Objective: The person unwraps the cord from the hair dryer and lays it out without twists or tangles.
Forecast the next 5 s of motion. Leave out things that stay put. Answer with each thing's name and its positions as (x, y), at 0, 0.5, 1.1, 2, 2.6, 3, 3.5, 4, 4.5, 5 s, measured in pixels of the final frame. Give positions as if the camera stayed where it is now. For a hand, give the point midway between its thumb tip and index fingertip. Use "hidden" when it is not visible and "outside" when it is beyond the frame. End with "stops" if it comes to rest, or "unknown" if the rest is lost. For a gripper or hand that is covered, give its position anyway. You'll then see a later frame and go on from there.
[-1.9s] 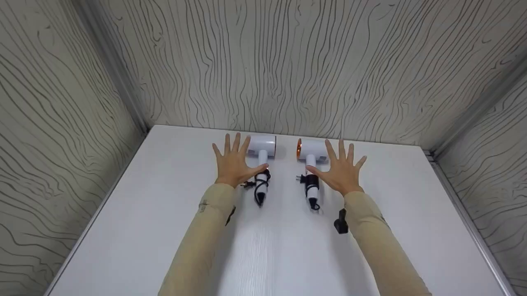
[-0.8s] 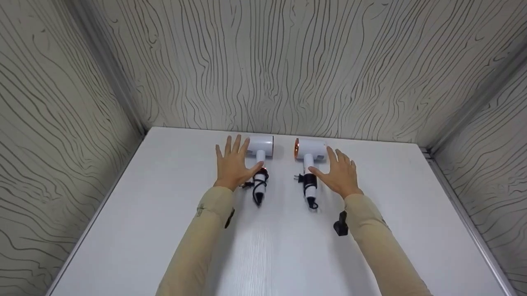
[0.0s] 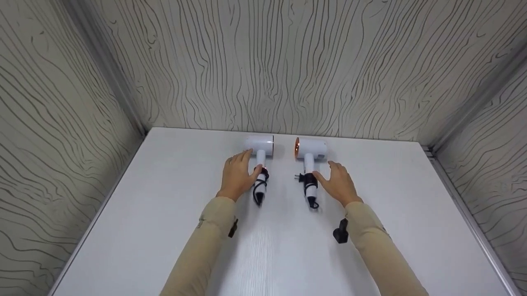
left hand: (263, 164) (264, 174) (267, 183) (268, 195) (269, 197) stops
right hand: (328, 174) (326, 179) (321, 187) (318, 188) (319, 191) (320, 190) (319, 190) (321, 190) (323, 189) (327, 189)

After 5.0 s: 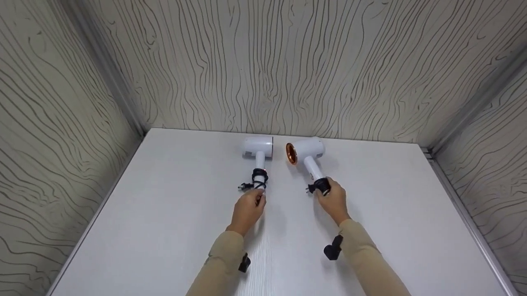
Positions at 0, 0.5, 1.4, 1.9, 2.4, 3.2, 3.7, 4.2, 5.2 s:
white hair dryer with orange nozzle and black cord: (311, 165) (310, 163) (300, 169) (292, 173) (285, 174) (281, 180) (279, 183) (277, 184) (277, 190)
left hand: (271, 202) (268, 198) (264, 192) (262, 188) (260, 183) (261, 184) (261, 188) stops
right hand: (326, 191) (328, 190) (324, 194) (319, 195) (315, 196) (311, 198) stops

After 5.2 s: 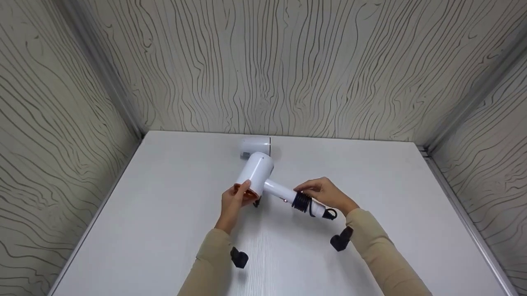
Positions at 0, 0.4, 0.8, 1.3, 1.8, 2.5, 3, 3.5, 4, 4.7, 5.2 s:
white hair dryer with orange nozzle and black cord: (275, 189) (276, 190) (276, 190) (273, 188) (272, 185) (268, 177) (264, 173) (261, 170) (262, 171) (261, 172) (267, 172)
left hand: (256, 191) (256, 192) (256, 192) (253, 193) (254, 193) (250, 188) (248, 186) (245, 185) (242, 183) (239, 184) (245, 183)
right hand: (306, 198) (307, 202) (305, 202) (307, 191) (312, 186) (317, 193) (319, 204) (320, 211) (319, 211) (322, 205) (321, 206)

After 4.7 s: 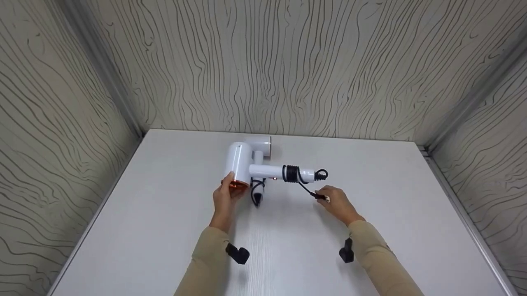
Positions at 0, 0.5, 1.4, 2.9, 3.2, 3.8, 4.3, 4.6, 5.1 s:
white hair dryer with orange nozzle and black cord: (262, 171) (267, 171) (276, 176) (274, 180) (273, 180) (273, 184) (270, 183) (270, 180) (267, 175)
left hand: (240, 183) (246, 182) (254, 185) (252, 186) (251, 187) (252, 189) (250, 189) (249, 188) (247, 185)
right hand: (323, 204) (322, 205) (317, 206) (309, 194) (310, 191) (320, 183) (325, 182) (329, 182) (335, 185)

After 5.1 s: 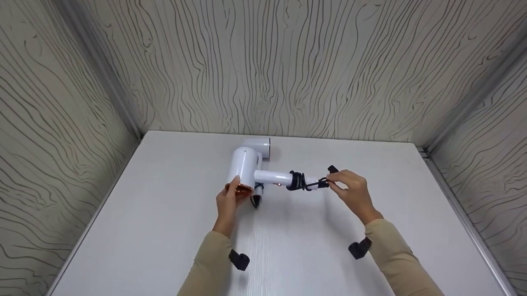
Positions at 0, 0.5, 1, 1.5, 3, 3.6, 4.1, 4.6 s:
white hair dryer with orange nozzle and black cord: (266, 177) (261, 171) (265, 171) (265, 171) (274, 175) (278, 178) stops
left hand: (246, 187) (239, 185) (241, 184) (241, 184) (250, 187) (254, 187) stops
right hand: (334, 187) (336, 196) (335, 202) (336, 201) (324, 209) (321, 203) unknown

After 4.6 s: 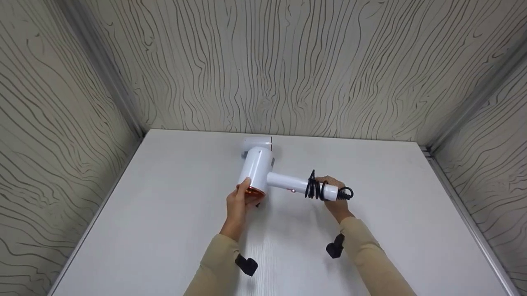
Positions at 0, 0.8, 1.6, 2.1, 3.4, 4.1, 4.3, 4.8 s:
white hair dryer with orange nozzle and black cord: (280, 181) (277, 180) (274, 179) (271, 176) (270, 173) (266, 172) (268, 174) (273, 175)
left hand: (257, 189) (254, 189) (251, 189) (248, 188) (246, 187) (241, 185) (243, 186) (248, 187)
right hand: (322, 190) (337, 178) (347, 179) (355, 184) (355, 205) (353, 216) (351, 218) (348, 217)

